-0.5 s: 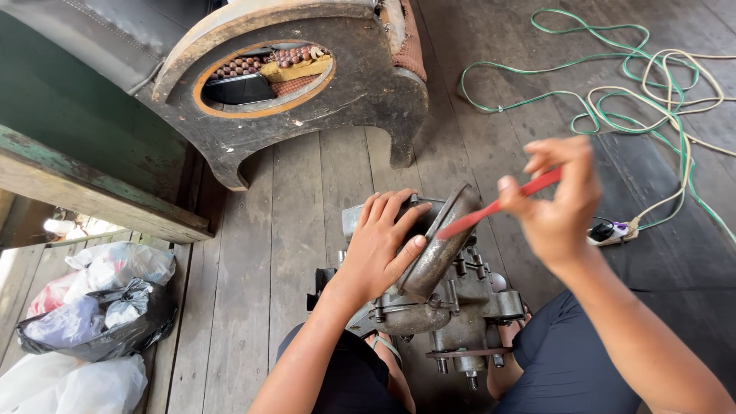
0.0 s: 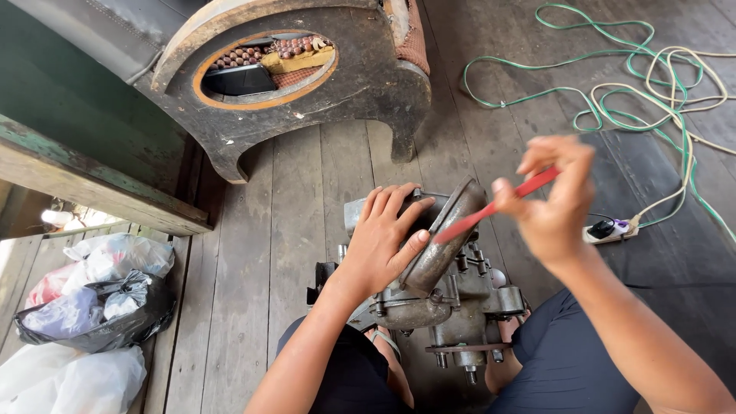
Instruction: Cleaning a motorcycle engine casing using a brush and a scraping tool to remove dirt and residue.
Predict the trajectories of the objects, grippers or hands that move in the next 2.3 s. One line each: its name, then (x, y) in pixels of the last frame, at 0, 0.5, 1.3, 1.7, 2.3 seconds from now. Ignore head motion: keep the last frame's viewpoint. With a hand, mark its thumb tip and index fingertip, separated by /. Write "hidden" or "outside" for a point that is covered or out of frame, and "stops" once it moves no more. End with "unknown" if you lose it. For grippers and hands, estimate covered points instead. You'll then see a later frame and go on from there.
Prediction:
red toothbrush: (492, 208) (479, 229) (507, 200) (517, 199) (478, 236)
right hand: (497, 181)/(539, 145) (489, 196)/(534, 175) (510, 176)/(560, 149) (517, 174)/(576, 146) (484, 197)/(526, 177)

